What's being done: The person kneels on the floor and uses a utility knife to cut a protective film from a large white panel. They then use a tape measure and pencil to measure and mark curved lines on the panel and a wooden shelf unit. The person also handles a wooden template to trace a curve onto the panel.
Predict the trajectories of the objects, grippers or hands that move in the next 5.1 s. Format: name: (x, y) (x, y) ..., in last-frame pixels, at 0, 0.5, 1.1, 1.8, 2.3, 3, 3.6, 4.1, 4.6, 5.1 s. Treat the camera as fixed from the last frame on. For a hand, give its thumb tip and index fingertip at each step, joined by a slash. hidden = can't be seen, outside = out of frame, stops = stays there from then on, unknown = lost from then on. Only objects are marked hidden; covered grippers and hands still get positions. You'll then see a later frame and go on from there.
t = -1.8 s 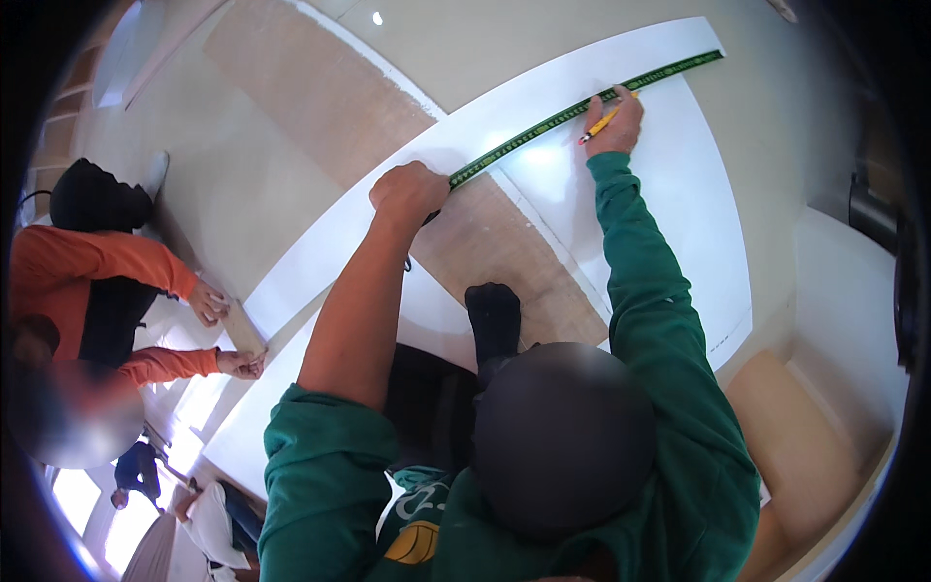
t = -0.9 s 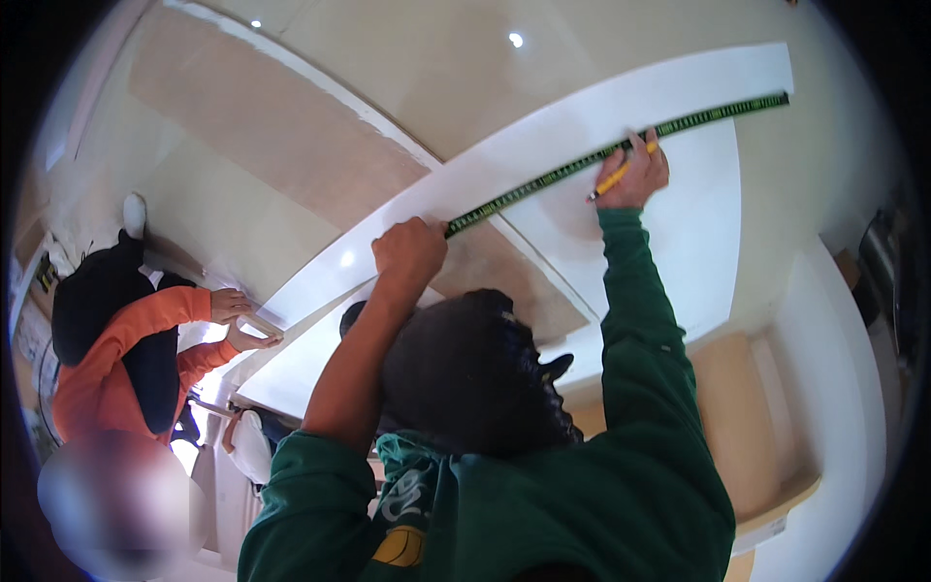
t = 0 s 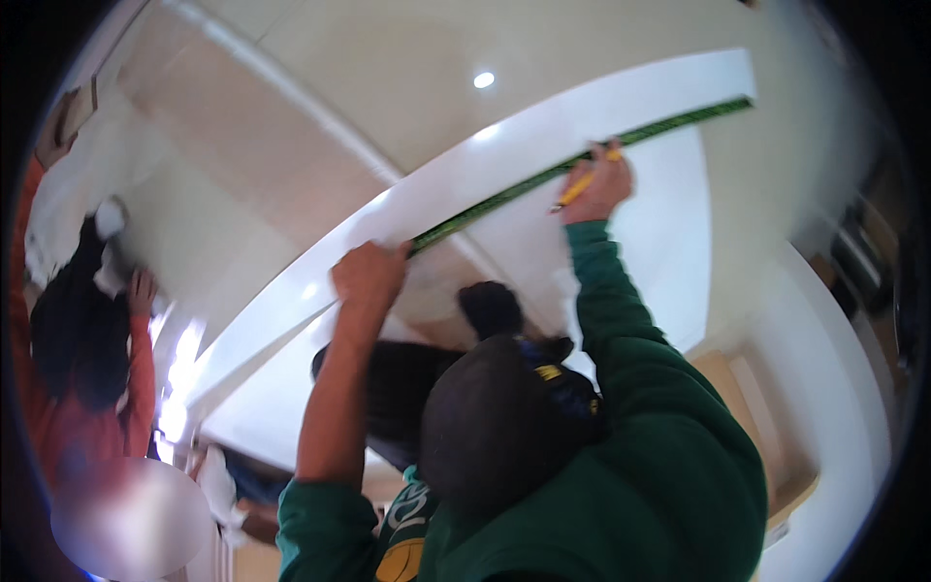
green tape measure: (531, 183) (558, 161) (545, 162) (521, 181) (522, 180) (521, 179) (521, 179) (521, 180) (526, 175) (558, 172)
yellow pencil: (580, 185) (723, 122) (721, 82) (742, 89) (742, 87) (742, 85) (744, 90) (740, 94) (736, 89) (721, 99)
left hand: (406, 247)/(374, 268) (395, 247)/(359, 259) (401, 247)/(376, 267) (415, 261)/(394, 274) (407, 265)/(390, 273) (409, 262)/(389, 274) (407, 258)/(387, 269) (406, 262)/(384, 273) (408, 261)/(382, 271) (401, 268)/(367, 279)
right hand: (580, 163)/(592, 144) (711, 102)/(729, 112) (727, 86)/(739, 86) (736, 93)/(747, 92) (737, 92)/(752, 91) (737, 89)/(753, 90) (738, 93)/(752, 94) (734, 95)/(750, 92) (731, 92)/(745, 90) (721, 103)/(738, 98)

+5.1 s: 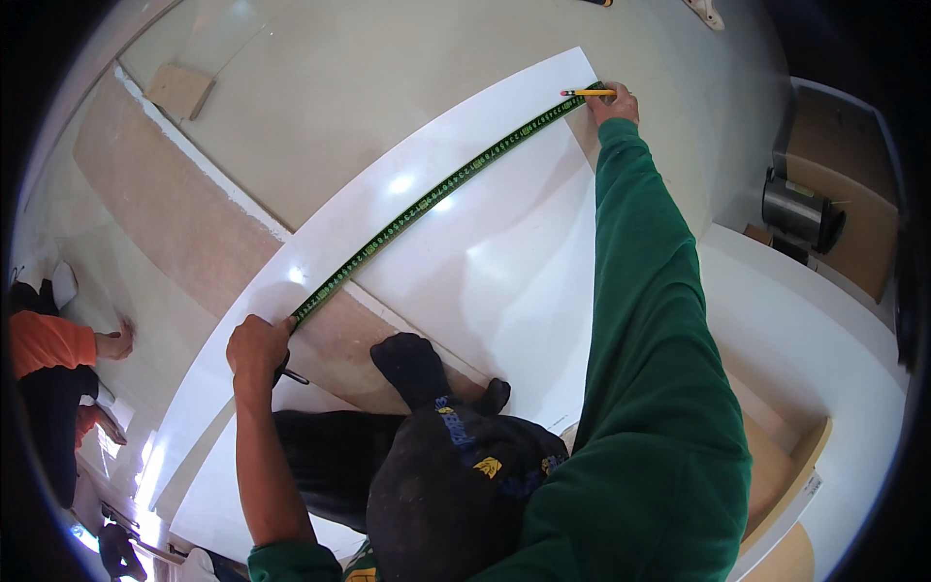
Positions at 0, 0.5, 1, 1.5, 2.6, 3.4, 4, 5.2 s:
green tape measure: (425, 202) (423, 206) (423, 216) (425, 221) (401, 229) (397, 228) (370, 253) (373, 248)
yellow pencil: (589, 93) (592, 94) (604, 93) (613, 100) (615, 81) (612, 83) (458, 277) (336, 286)
left hand: (292, 325)/(265, 340) (293, 321)/(266, 336) (295, 323)/(275, 342) (294, 322)/(280, 343) (278, 337)/(277, 334) (277, 332)/(277, 332) (292, 322)/(277, 328) (284, 322)/(277, 318)
right hand: (589, 96)/(606, 87) (590, 97)/(606, 88) (602, 95)/(612, 90) (612, 100)/(616, 91) (617, 86)/(624, 83) (616, 88)/(625, 82) (401, 255)/(396, 239) (313, 299)/(319, 293)

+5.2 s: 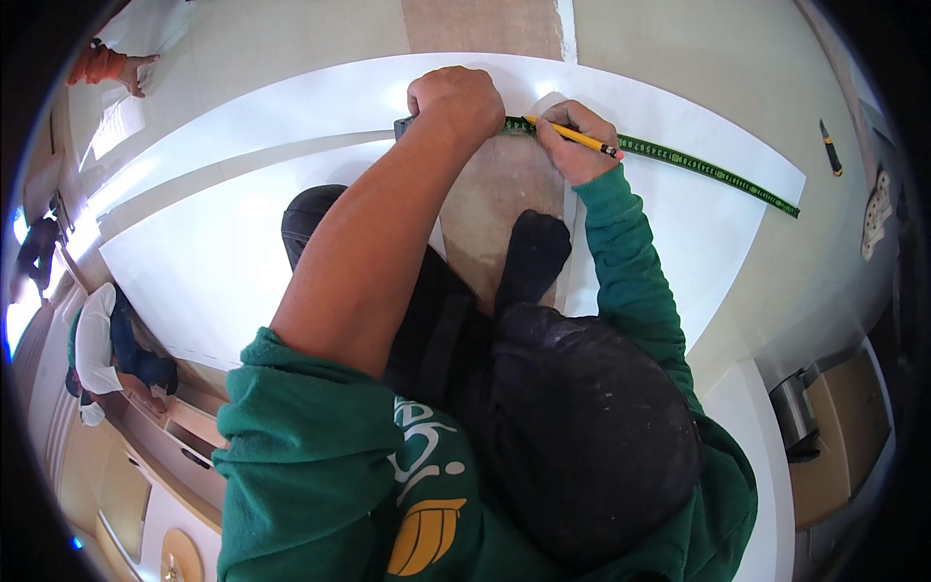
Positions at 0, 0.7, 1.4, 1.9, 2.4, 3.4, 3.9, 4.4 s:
green tape measure: (628, 144) (631, 143) (629, 142) (651, 147) (646, 146) (612, 110) stops
yellow pencil: (575, 137) (575, 133) (575, 129) (772, 227) (795, 214) (807, 198) stops
left hand: (480, 116)/(465, 108) (481, 117)/(466, 109) (483, 113)/(466, 105) (484, 116)/(445, 100) (481, 118)/(438, 116) (492, 75)/(450, 82) (489, 66)/(450, 68) (490, 67)/(457, 63)
right hand: (542, 126)/(549, 127) (541, 121)/(547, 123) (546, 114)/(551, 116) (778, 205)/(787, 211) (788, 196)/(796, 201) (800, 188)/(806, 189) stops

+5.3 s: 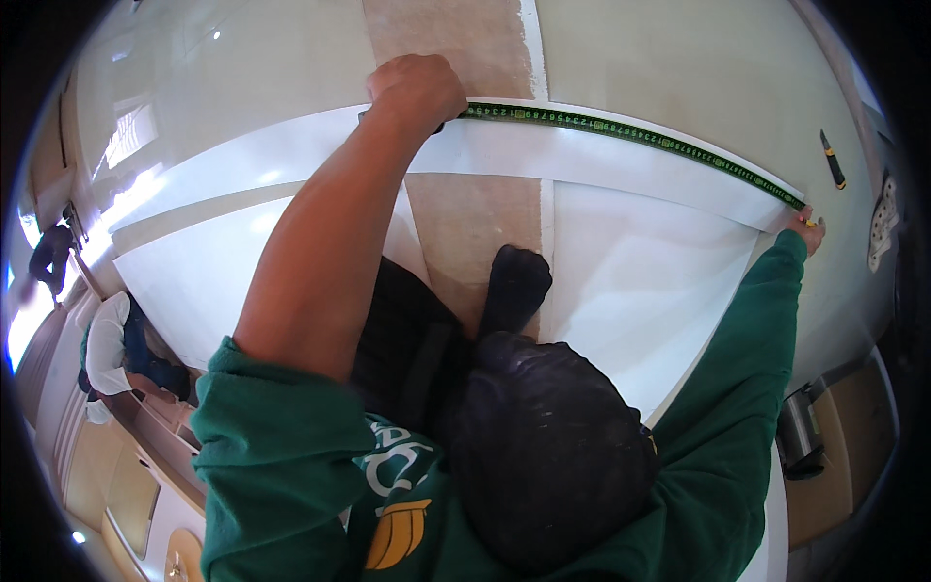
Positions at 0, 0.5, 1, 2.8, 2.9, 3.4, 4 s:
green tape measure: (599, 125) (617, 128) (612, 127) (615, 132) (619, 136) (603, 170) (278, 56)
yellow pencil: (807, 221) (582, 142) (555, 109) (551, 109) (553, 109) (645, 202) (591, 165)
left hand: (434, 101)/(433, 105) (456, 102)/(435, 98) (448, 96)/(442, 90) (445, 104)/(439, 99) (451, 106)/(436, 103) (451, 199)/(427, 154) (267, 125)/(237, 130)
right hand: (807, 204)/(817, 216) (550, 122)/(544, 108) (515, 102)/(526, 101) (509, 102)/(521, 105) (528, 101)/(537, 96) (621, 185)/(657, 159) (565, 186)/(590, 128)

